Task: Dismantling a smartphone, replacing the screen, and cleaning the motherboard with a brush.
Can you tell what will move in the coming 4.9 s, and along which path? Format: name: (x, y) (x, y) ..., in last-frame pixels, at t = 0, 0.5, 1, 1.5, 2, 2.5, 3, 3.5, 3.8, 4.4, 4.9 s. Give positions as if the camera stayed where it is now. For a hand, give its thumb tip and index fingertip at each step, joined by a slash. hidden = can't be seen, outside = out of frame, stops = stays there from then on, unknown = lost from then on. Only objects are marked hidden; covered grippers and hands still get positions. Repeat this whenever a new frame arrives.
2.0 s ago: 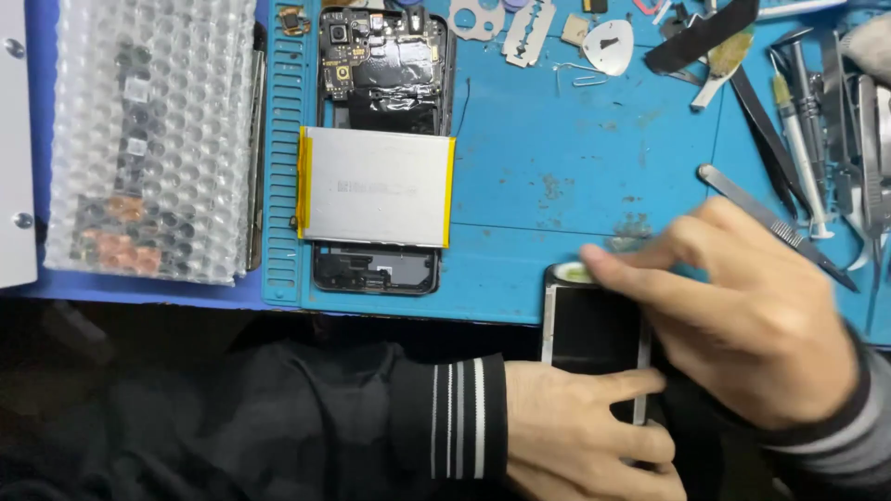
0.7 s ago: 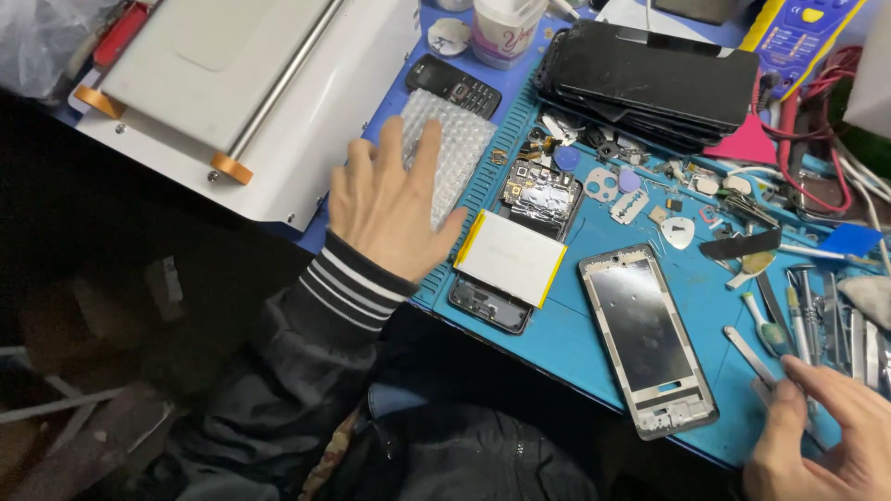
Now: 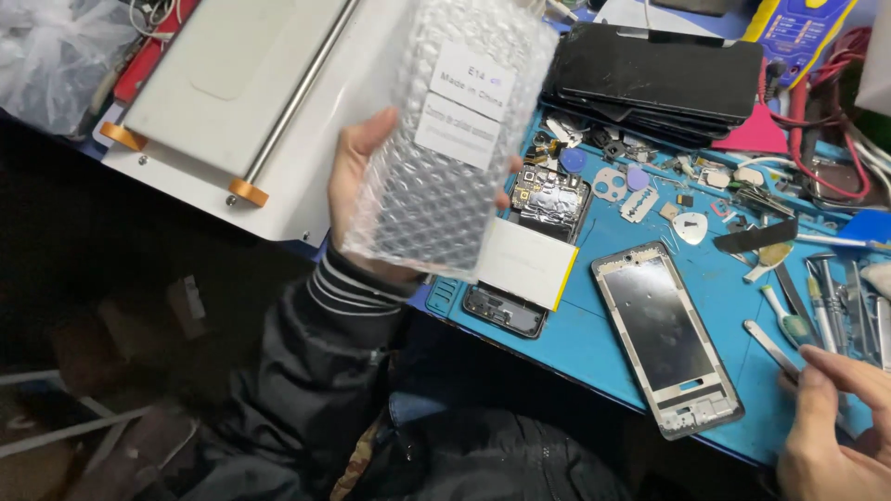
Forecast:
bubble wrap sleeve with large E14 label: (448, 132) (520, 181) (581, 204) (614, 229) (635, 243) (653, 237) (658, 238) (674, 223) (676, 224) (662, 226) (677, 250)
replacement phone screen with flex cable: (448, 139) (516, 189) (580, 204) (606, 229) (629, 243) (647, 237) (650, 237) (667, 223) (668, 223) (656, 225) (665, 248)
left hand: (395, 125)/(476, 84) (445, 203)/(536, 154) (552, 225)/(621, 152) (599, 265)/(650, 202) (621, 258)/(699, 228) (618, 234)/(705, 152) (605, 223)/(679, 124) (658, 208)/(658, 114) (673, 236)/(636, 109) (655, 185)/(626, 105) (620, 291)/(583, 130)
right hand: (819, 374)/(817, 360) (826, 366)/(828, 353) (869, 305)/outside (730, 247)/(743, 215) (715, 266)/(709, 227) (707, 261)/(711, 212) (707, 270)/(728, 234) (748, 257)/(760, 217) (738, 277)/(764, 210) (721, 284)/(714, 233) (756, 301)/(756, 286)

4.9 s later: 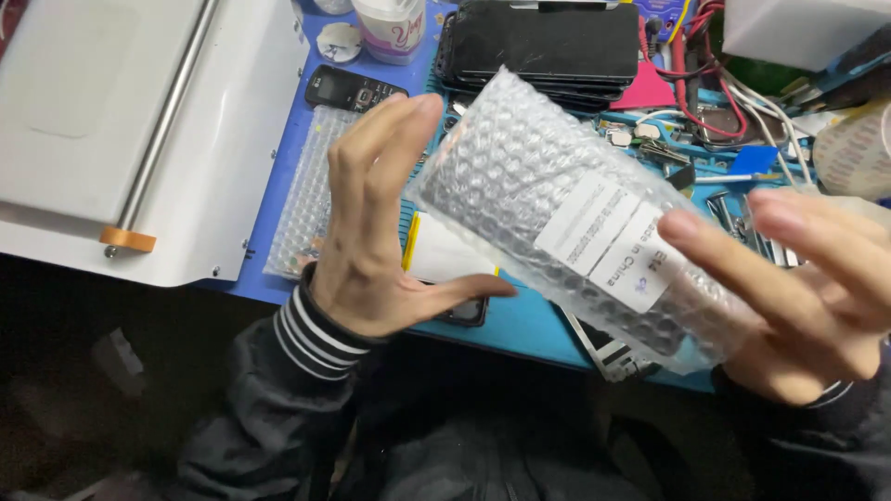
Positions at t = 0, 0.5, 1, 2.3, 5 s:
bubble wrap sleeve with large E14 label: (585, 223) (588, 258) (559, 224) (577, 200) (646, 215)
replacement phone screen with flex cable: (574, 223) (581, 255) (554, 222) (560, 200) (633, 213)
left hand: (535, 277)/(453, 125) (498, 252)/(541, 143) (509, 214)/(494, 97) (535, 223)/(424, 80) (568, 299)/(509, 93)
right hand: (654, 262)/(651, 248) (650, 304)/(634, 275) (668, 211)/(690, 223) (693, 213)/(697, 211) (771, 251)/(758, 199)

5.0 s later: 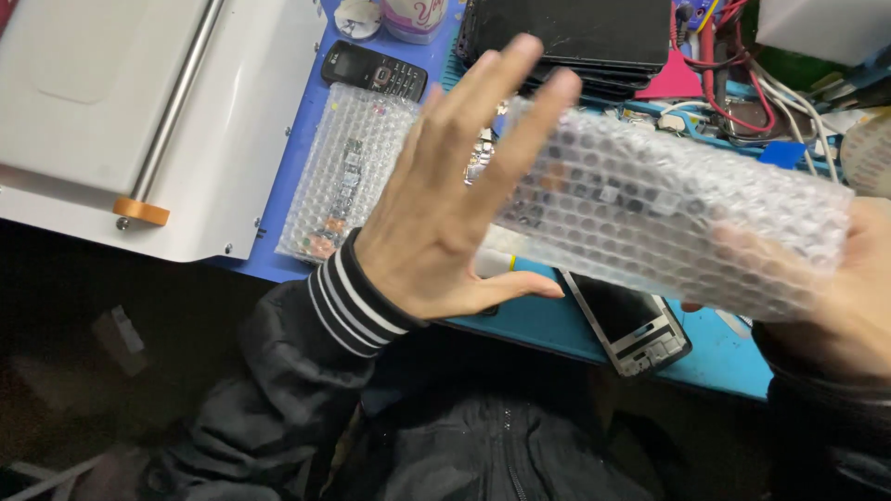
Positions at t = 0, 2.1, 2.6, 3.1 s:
bubble wrap sleeve with large E14 label: (668, 212) (618, 220) (609, 245) (670, 251)
replacement phone screen with flex cable: (654, 209) (612, 218) (604, 244) (663, 248)
left hand: (589, 295)/(551, 74) (477, 239)/(492, 266) (479, 245)/(474, 268) (489, 254)/(482, 266)

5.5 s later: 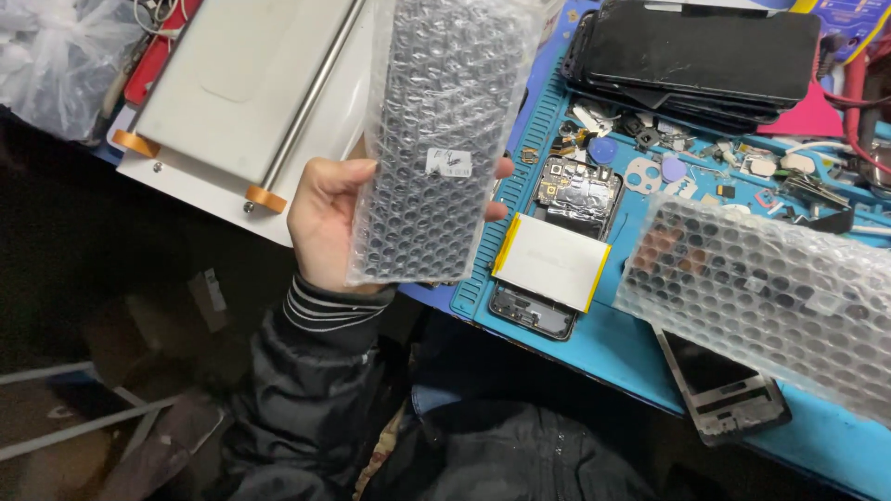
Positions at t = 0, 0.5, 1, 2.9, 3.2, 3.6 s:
bubble wrap sleeve with small sticker: (445, 132) (452, 141) (334, 141) (525, 268) (513, 293) (514, 284)
replacement phone screen with black glass: (443, 136) (450, 144) (334, 141) (553, 181) (546, 208) (543, 204)
left hand: (357, 183)/(352, 189) (362, 189)/(362, 194) (352, 188)/(346, 40) (490, 321)/(574, 246) (478, 289)/(572, 235) (486, 299)/(565, 238)

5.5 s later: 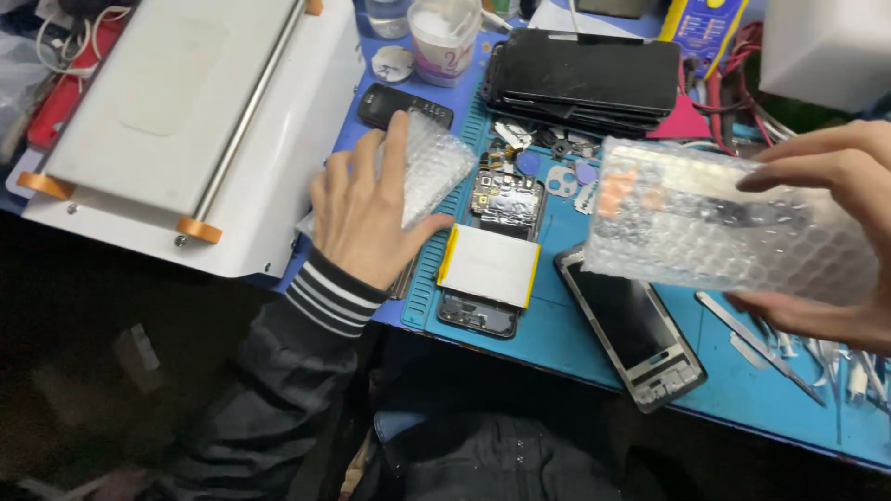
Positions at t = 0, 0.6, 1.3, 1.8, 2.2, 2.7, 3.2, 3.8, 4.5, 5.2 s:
bubble wrap sleeve with large E14 label: (724, 220) (626, 261) (651, 234) (668, 238) (701, 210) (687, 209) (663, 267) (651, 273) (639, 227) (680, 215)
replacement phone screen with flex cable: (717, 216) (622, 258) (645, 233) (664, 235) (695, 205) (681, 206) (658, 263) (646, 270) (634, 223) (674, 211)
bubble wrap sleeve with small sticker: (415, 170) (434, 169) stops
replacement phone screen with black glass: (412, 174) (432, 172) stops
left hand: (450, 218)/(398, 116) (599, 307)/(637, 167) (595, 272)/(632, 158) (617, 342)/(633, 149) (566, 210)/(576, 211) (548, 190)/(544, 221) (524, 179)/(550, 150) (527, 183)/(530, 189) (510, 198)/(514, 206) (525, 215)/(540, 214)
right hand: (746, 295)/(765, 167) (654, 320)/(647, 196) (738, 256)/(734, 231) (709, 281)/(687, 257) (747, 262)/(733, 236) (749, 274)/(738, 245) (712, 308)/(697, 268) (700, 326)/(683, 280) (700, 313)/(684, 290) (765, 269)/(760, 242)

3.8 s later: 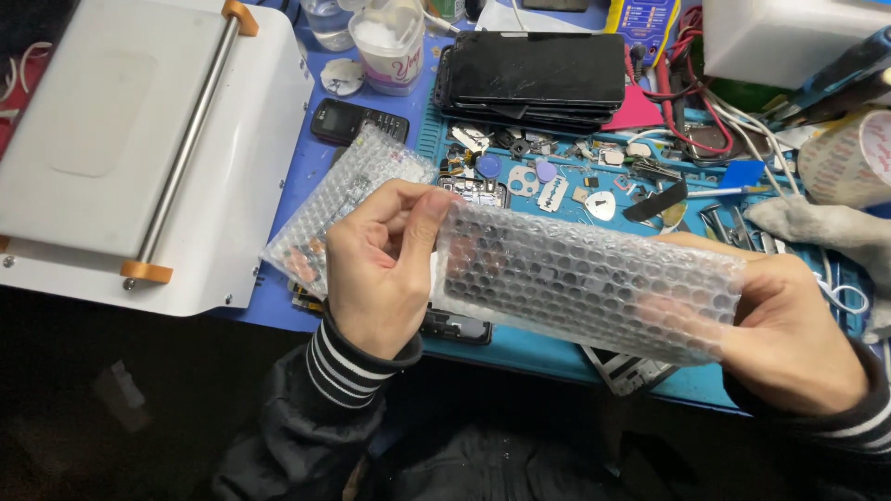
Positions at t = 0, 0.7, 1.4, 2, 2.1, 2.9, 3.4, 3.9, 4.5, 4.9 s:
bubble wrap sleeve with large E14 label: (588, 281) (573, 232) (611, 216) (598, 228) (603, 226) (583, 264) (537, 219) (373, 219) (365, 219) (406, 206)
replacement phone screen with flex cable: (582, 278) (568, 229) (605, 212) (600, 223) (607, 223) (592, 259) (632, 231) (728, 205) (688, 248) (679, 245)
left hand: (448, 203)/(456, 207) (433, 220)/(444, 225) (451, 236)/(472, 230) (431, 242)/(449, 244) (433, 238)/(456, 237) (447, 218)/(453, 209) (402, 195)/(414, 196) (251, 221)/(237, 186) (256, 206)/(271, 163) (401, 296)/(401, 184)
right hand: (649, 325)/(630, 277) (651, 308)/(634, 285) (709, 256)/(702, 228) (726, 264)/(711, 227) (732, 260)/(712, 224) (688, 281)/(673, 268) (740, 243)/(707, 218) (855, 223)/(797, 208) (815, 253)/(771, 227) (796, 247)/(756, 211)

